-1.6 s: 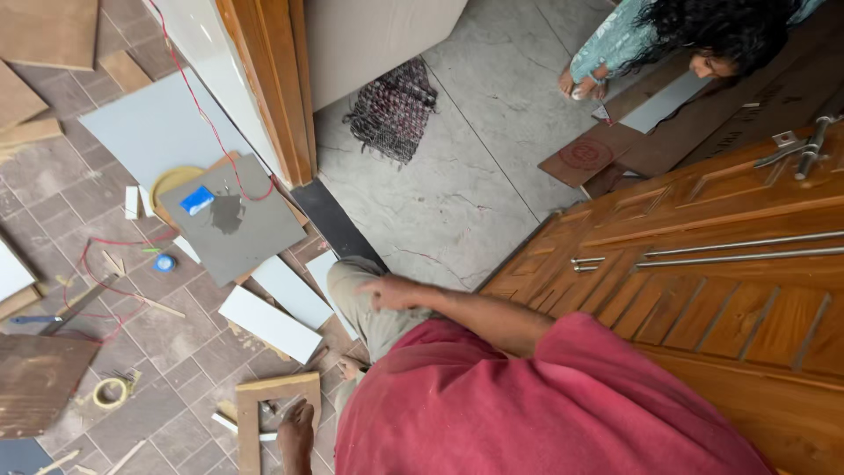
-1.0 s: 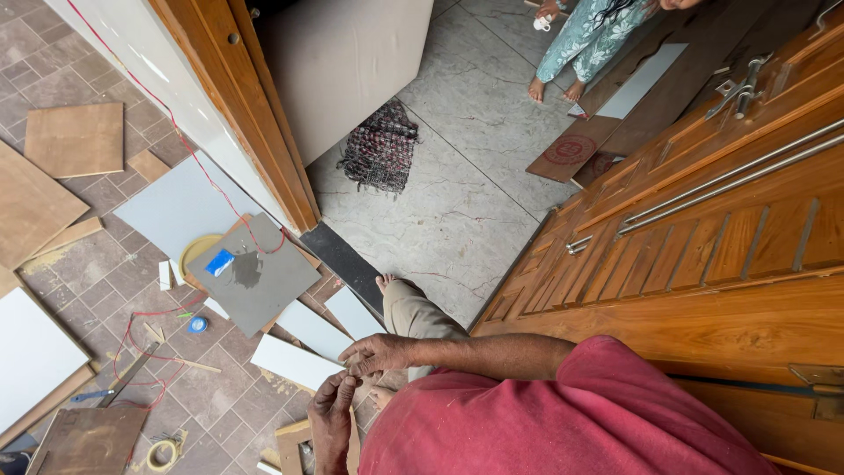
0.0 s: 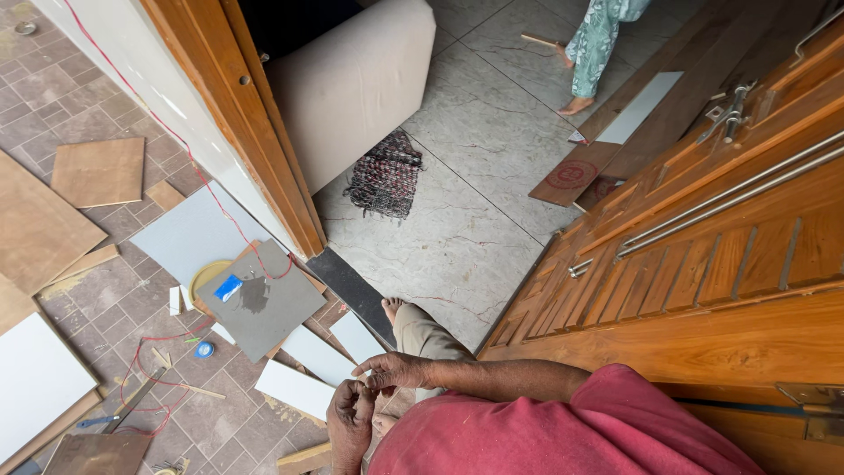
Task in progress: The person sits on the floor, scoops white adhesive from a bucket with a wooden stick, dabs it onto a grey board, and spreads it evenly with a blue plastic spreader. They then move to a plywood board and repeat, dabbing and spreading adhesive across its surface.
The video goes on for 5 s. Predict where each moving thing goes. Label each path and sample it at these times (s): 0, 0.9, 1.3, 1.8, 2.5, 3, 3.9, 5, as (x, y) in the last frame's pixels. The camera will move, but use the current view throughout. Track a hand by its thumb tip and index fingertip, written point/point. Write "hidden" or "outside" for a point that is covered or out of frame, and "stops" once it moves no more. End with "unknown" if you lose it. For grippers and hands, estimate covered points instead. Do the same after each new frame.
left hand: (372, 389)/(369, 398) (334, 400)/(329, 404) (351, 387)/(342, 386) (367, 407)/(353, 399) (358, 419)/(343, 415) outside outside outside
right hand: (363, 381)/(348, 376) (316, 400)/(305, 398) (341, 389)/(324, 391) (357, 410)/(335, 389) (354, 415)/(330, 389) (352, 404)/(340, 388) (302, 382)/(298, 366) (198, 354)/(227, 336)

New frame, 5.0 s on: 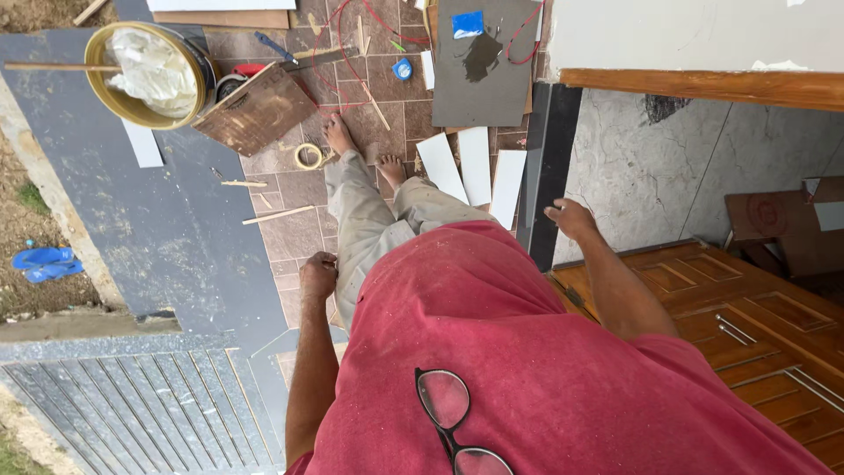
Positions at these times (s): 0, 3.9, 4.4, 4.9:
right hand: (537, 204)/(553, 196) (444, 102)/(462, 73) (447, 88)/(445, 81) (422, 113)/(423, 100)

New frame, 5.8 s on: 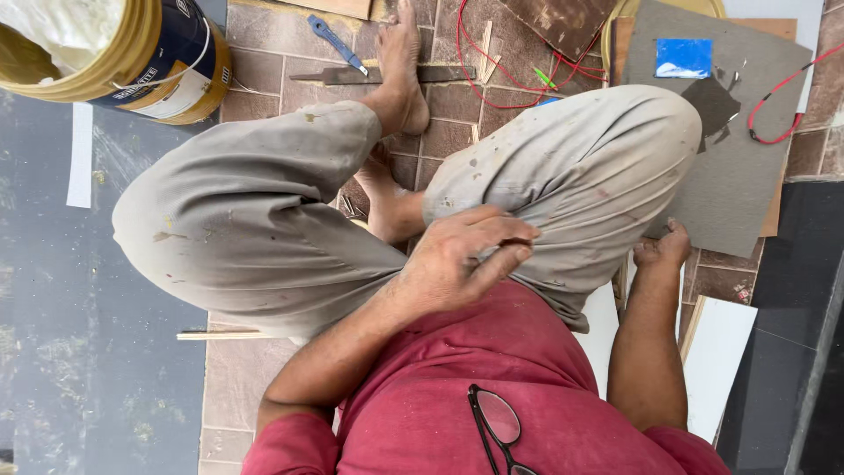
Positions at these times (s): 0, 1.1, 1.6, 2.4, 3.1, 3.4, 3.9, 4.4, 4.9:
grey laminate board with plywood backing: (712, 125) (676, 150) (642, 179) (668, 176) (751, 182) (653, 134) (581, 150) (605, 157) (621, 157)
blue plastic spreader: (683, 58) (683, 58) (683, 58) (683, 58) (683, 58) (683, 58) (683, 58) (492, 105) (482, 122)
left hand: (526, 254)/(533, 235) (424, 206)/(426, 197) (444, 191)/(444, 183) (460, 172)/(460, 164) (590, 190)/(578, 155) (535, 166)/(536, 152) (476, 254)/(477, 242) (483, 114)/(467, 88) (468, 135)/(450, 115)
right hand: (672, 211)/(664, 214) (697, 225)/(704, 240) (705, 231)/(733, 249) (730, 230)/(715, 233) (780, 321)/(775, 290) (775, 251)/(763, 217) (707, 210)/(696, 186) (720, 196)/(729, 189) (733, 201)/(757, 192)

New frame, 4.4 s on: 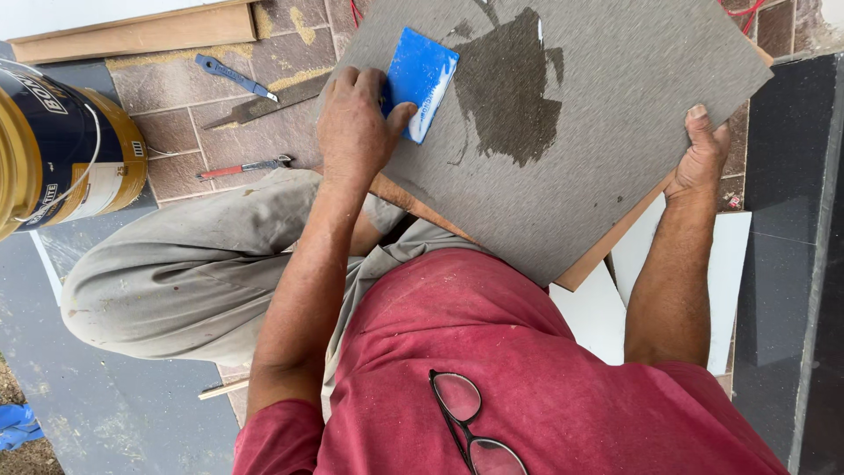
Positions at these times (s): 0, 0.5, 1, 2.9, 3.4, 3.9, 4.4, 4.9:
grey laminate board with plywood backing: (547, 112) (559, 114) (545, 116) (465, 67) stops
blue plastic spreader: (421, 82) (411, 108) (397, 131) (414, 183) stops
yellow plastic-lined adhesive bucket: (63, 148) (63, 148) (63, 148) outside (38, 154) stops
left hand: (404, 106)/(377, 84) (399, 130)/(373, 115) (384, 152)/(374, 117) (58, 185)/(50, 182) outside unknown
right hand: (687, 112)/(700, 93) (700, 117)/(730, 92) (693, 119)/(732, 93) unknown

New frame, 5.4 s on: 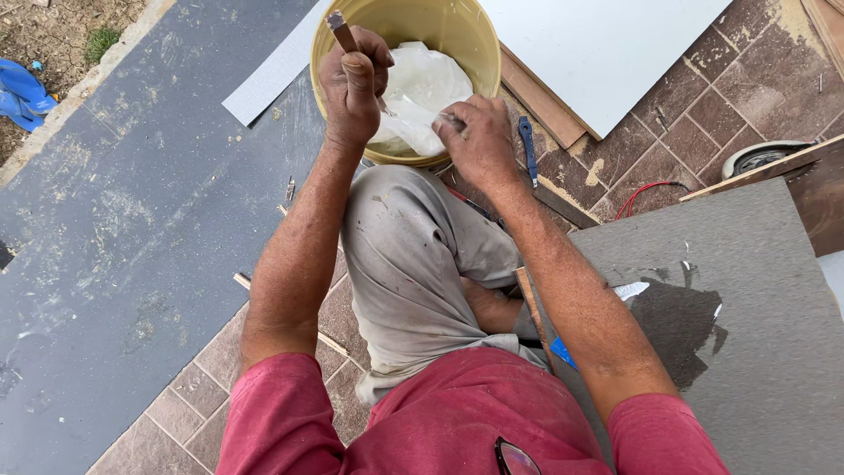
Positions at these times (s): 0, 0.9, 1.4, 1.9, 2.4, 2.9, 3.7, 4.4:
grey laminate board with plywood backing: (699, 330) (699, 330) (699, 330) (699, 330) (679, 359) (675, 351) (671, 347) (669, 354)
wooden glue stick: (356, 63) (274, 88) (210, 80) (450, 164) (592, 214) (612, 245) (611, 236) (621, 243)
left hand: (344, 61)/(378, 60) (209, 95)/(264, 89) (17, 112)/(100, 83) unknown
right hand: (438, 134)/(445, 120) (429, 34)/(443, 28) (538, 55)/(548, 39) (833, 343)/(840, 339) (759, 413)/(784, 412) (745, 405)/(769, 402) (729, 396)/(758, 392) (730, 395)/(758, 392)

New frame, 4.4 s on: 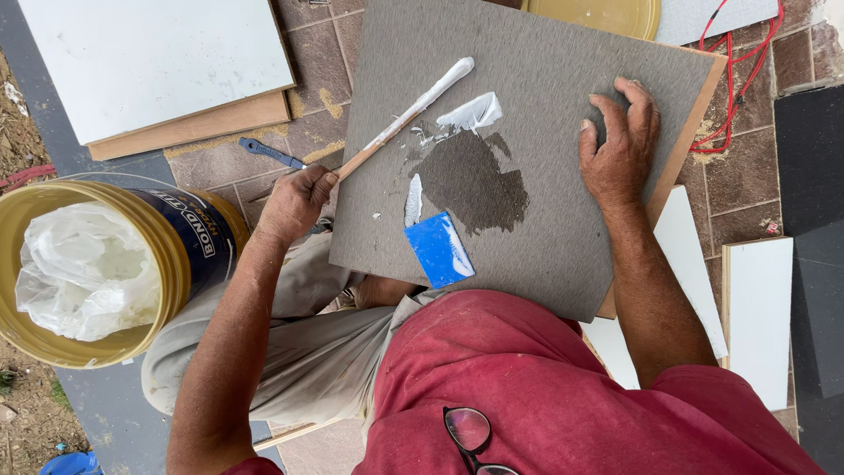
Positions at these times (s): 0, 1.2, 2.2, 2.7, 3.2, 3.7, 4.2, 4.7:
grey laminate board with plywood backing: (517, 156) (512, 126) (503, 119) stops
wooden glue stick: (389, 132) (392, 146) (74, 321) (47, 317) (110, 288) (65, 352) (56, 373) (137, 243)
left hand: (336, 176)/(330, 180) (304, 213)/(304, 200) (83, 332)/(78, 322) (71, 324)/(68, 310) (117, 287)/(122, 283) (84, 342)/(77, 334) (12, 465)/(3, 462) (96, 348)/(89, 334)
right hand: (587, 127)/(596, 102) (606, 104)/(613, 82) (183, 284)/(155, 289) (197, 288)/(156, 297) (202, 288)/(159, 296) (201, 282)/(158, 293) (279, 259)/(231, 260) (490, 193)/(478, 172)

